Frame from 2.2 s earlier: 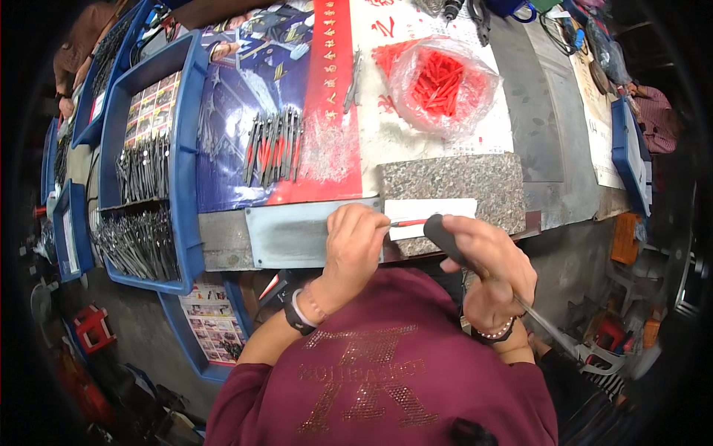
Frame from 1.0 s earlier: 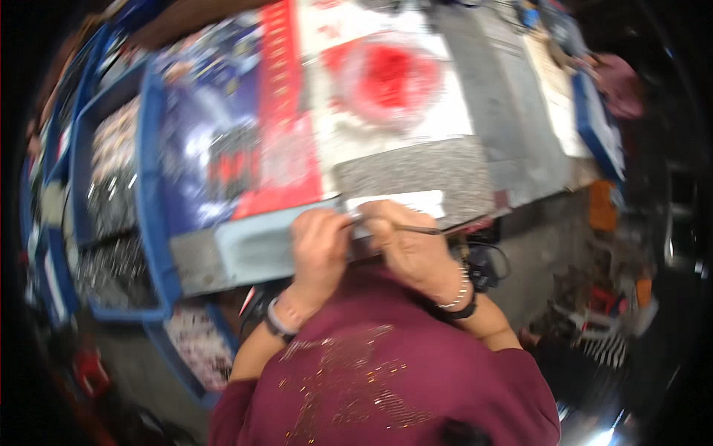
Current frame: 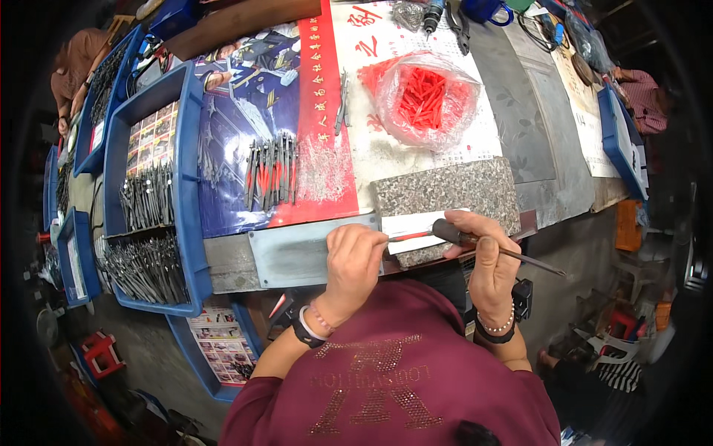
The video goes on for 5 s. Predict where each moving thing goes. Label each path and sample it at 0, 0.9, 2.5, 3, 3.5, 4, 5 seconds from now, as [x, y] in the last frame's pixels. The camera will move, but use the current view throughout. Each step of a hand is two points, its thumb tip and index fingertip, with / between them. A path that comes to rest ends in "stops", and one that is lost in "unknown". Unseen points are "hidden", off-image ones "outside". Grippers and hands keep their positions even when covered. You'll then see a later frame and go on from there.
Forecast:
black-handled screwdriver: [490, 246] [492, 255] [403, 272] [381, 266] [412, 234] [418, 264] [469, 240]
metal drafting compass: [410, 236] [410, 236] [381, 252] [363, 253] [356, 239] [258, 162] hidden
left hand: [380, 244]/[382, 239] [384, 245]/[385, 240] [376, 273]/[375, 245] [362, 273]/[357, 249] [352, 260]/[348, 236] [257, 168]/[251, 158] [326, 126]/[315, 130]
right hand: [486, 234]/[456, 220] [474, 233]/[455, 223] [378, 261]/[380, 252] [367, 257]/[369, 248] [385, 246]/[374, 243] [401, 278]/[401, 265] [467, 250]/[469, 237]

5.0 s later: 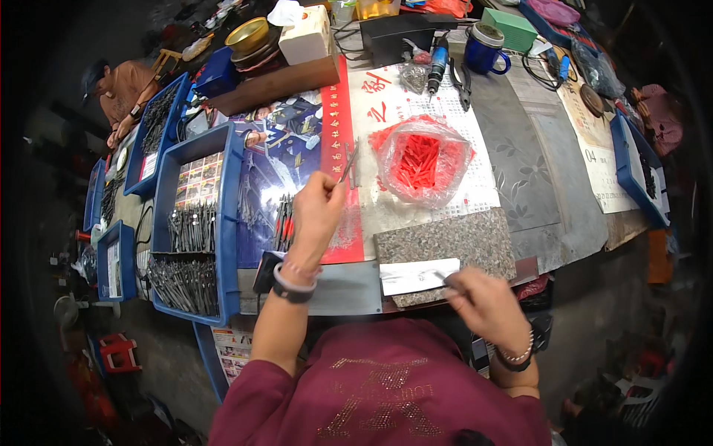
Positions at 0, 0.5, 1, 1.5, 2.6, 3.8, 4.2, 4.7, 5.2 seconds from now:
black-handled screwdriver: [452, 284] [417, 167] [415, 161] [452, 183] [436, 258] [392, 328] [433, 335] [483, 327] [459, 327]
metal drafting compass: [344, 173] [334, 291] [335, 293] [356, 293] [368, 307] [366, 310] [405, 311] [411, 279] [405, 281]
small red plastic insert: hidden hidden hidden [418, 175] [381, 279] [363, 299] [409, 311] [408, 279] [407, 280]
left hand: [340, 186]/[332, 189] [320, 286]/[321, 278] [320, 287]/[325, 284] [342, 281]/[351, 275] [365, 287]/[372, 286] [351, 286]/[368, 285] [394, 309]/[394, 303] [393, 281]/[394, 278] [383, 287]/[383, 281]
right hand: [450, 293]/[453, 282] [429, 173]/[426, 168] [427, 169]/[425, 162] [418, 183]/[412, 158] [394, 277]/[396, 270] [380, 326]/[371, 307] [430, 317]/[428, 305] [469, 308]/[454, 293] [417, 296]/[408, 279]

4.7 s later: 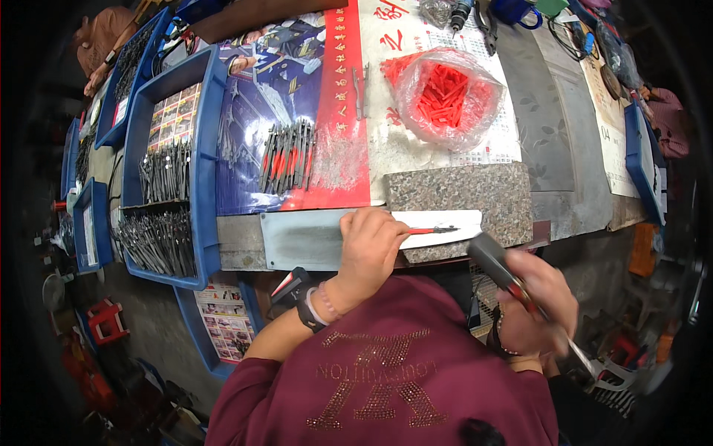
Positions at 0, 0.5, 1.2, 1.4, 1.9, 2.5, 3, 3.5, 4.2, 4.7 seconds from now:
black-handled screwdriver: [529, 303] [494, 297] [479, 243] [484, 244] [433, 257] [501, 241] [508, 260] [467, 252] [416, 272] [441, 254]
metal drafting compass: [423, 231] [416, 233] [413, 233] [417, 234] [420, 234] [418, 234] [420, 229] [422, 245] [399, 246] [413, 274]
small red plastic insert: [420, 231] [419, 232] [416, 234] [422, 234] [421, 234] [420, 234] [413, 231] [415, 248] hidden hidden
left hand: [402, 232]/[404, 229] [390, 239]/[391, 231] [391, 240]/[392, 232] [392, 240]/[393, 233] [393, 237]/[392, 231] [391, 240]/[390, 234] [383, 237]/[381, 233] [381, 261]/[380, 258] [387, 274]/[386, 248] [400, 283]/[409, 276]
right hand: [513, 278]/[499, 258] [442, 255]/[434, 235] [470, 225]/[445, 218] [479, 230]/[454, 221] [414, 239]/[409, 230] [502, 225]/[471, 220] [508, 244]/[481, 248] [442, 244]/[435, 237] [392, 252]/[401, 245] [423, 246]/[418, 272]

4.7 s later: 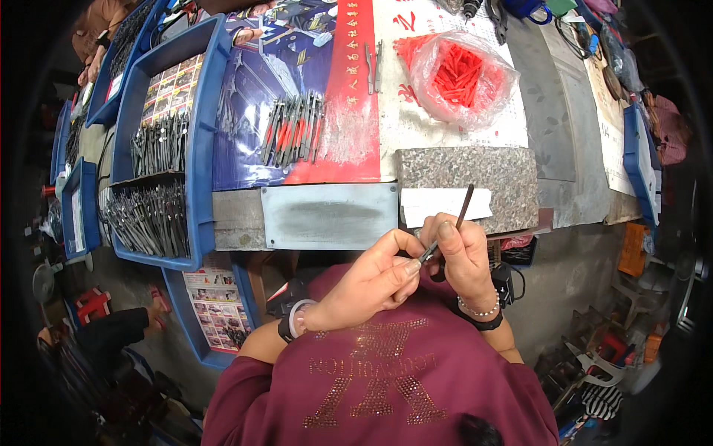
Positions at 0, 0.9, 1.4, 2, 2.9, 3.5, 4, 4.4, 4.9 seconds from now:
black-handled screwdriver: [457, 232] [423, 247] [423, 218] [450, 207] [446, 243] [527, 110] [438, 69] stops
metal drafting compass: [428, 252] [402, 225] [392, 217] [279, 134] hidden hidden hidden hidden hidden
metal drafting compass: [369, 68] [369, 68] [369, 68] [369, 68] [366, 66] [360, 149] [323, 227] [335, 231] [344, 249]
left hand: [415, 262]/[422, 255] [392, 251]/[394, 221] [384, 241]/[386, 214] [275, 137]/[275, 129] [362, 77]/[354, 80] [350, 156]/[345, 152] [324, 234]/[329, 222] [342, 233]/[351, 220] [341, 238]/[347, 224]
right hand: [440, 223]/[431, 251] [398, 231]/[407, 225] [389, 226]/[397, 223] [422, 216]/[414, 212] [433, 256]/[437, 243] [513, 130]/[518, 127] [448, 84]/[450, 84] [444, 86]/[445, 85] [424, 86]/[446, 87]

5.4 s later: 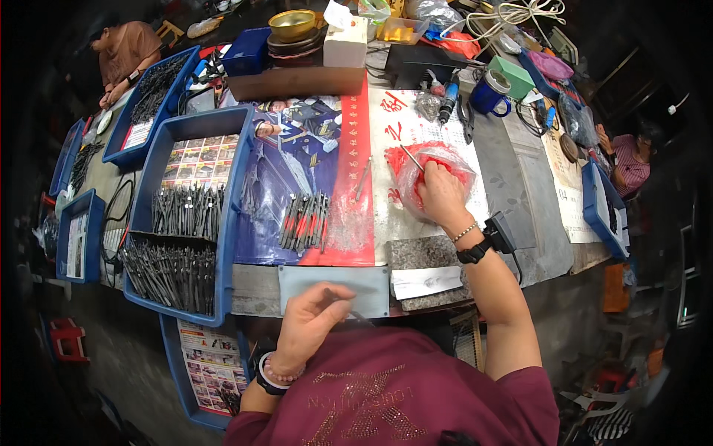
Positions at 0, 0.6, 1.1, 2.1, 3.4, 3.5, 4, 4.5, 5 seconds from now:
black-handled screwdriver: [421, 167] [462, 197] [456, 225] [440, 286] [415, 323] [415, 325] [419, 347] [477, 294] [446, 295]
metal drafting compass: [352, 312] [357, 304] [372, 296] [381, 317] [384, 309] [385, 309] [397, 313] [421, 286] [411, 286]
small red plastic insert: hidden [435, 195] [378, 284] [399, 298] [378, 303] [378, 303] [392, 312] [419, 286] [409, 288]
left hand: [348, 304]/[352, 294] [353, 297]/[359, 287] [370, 292]/[373, 289] [385, 304]/[383, 306] [364, 290]/[380, 288] [364, 291]/[380, 288] [385, 306]/[393, 304] [408, 288]/[407, 284] [391, 292]/[397, 285]
right hand: [427, 180]/[429, 178] [438, 195]/[434, 198] [387, 282]/[378, 283] [401, 306]/[399, 281] [395, 321]/[390, 303] [395, 322]/[390, 304] [412, 329]/[403, 315] [476, 284]/[464, 278] [432, 286]/[425, 282]

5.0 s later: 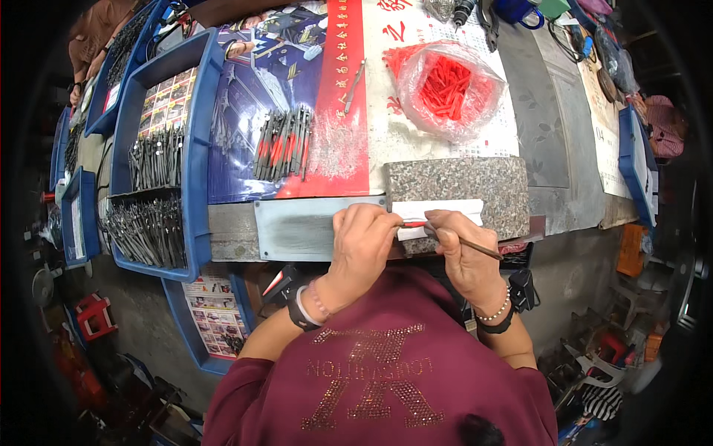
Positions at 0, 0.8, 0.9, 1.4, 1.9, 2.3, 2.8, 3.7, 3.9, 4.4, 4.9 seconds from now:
black-handled screwdriver: [459, 240] [465, 234] [497, 249] [446, 232] [448, 228] [444, 228] [444, 229] [444, 231] [441, 232] [442, 232] hidden
left hand: [392, 228]/[397, 221] [390, 233]/[393, 227] [388, 232]/[392, 227] [381, 237]/[387, 225] outside outside outside outside [385, 222]/[387, 201] [390, 226]/[389, 206] [391, 231]/[395, 223]
right hand: [440, 228]/[433, 219] [450, 217]/[430, 217] [493, 229]/[468, 225] [450, 234]/[447, 226] [451, 234]/[448, 226] [451, 234]/[448, 227] [449, 233]/[447, 227] [452, 234]/[448, 228] [451, 234]/[447, 228] [451, 237]/[447, 232] [477, 229]/[467, 222]

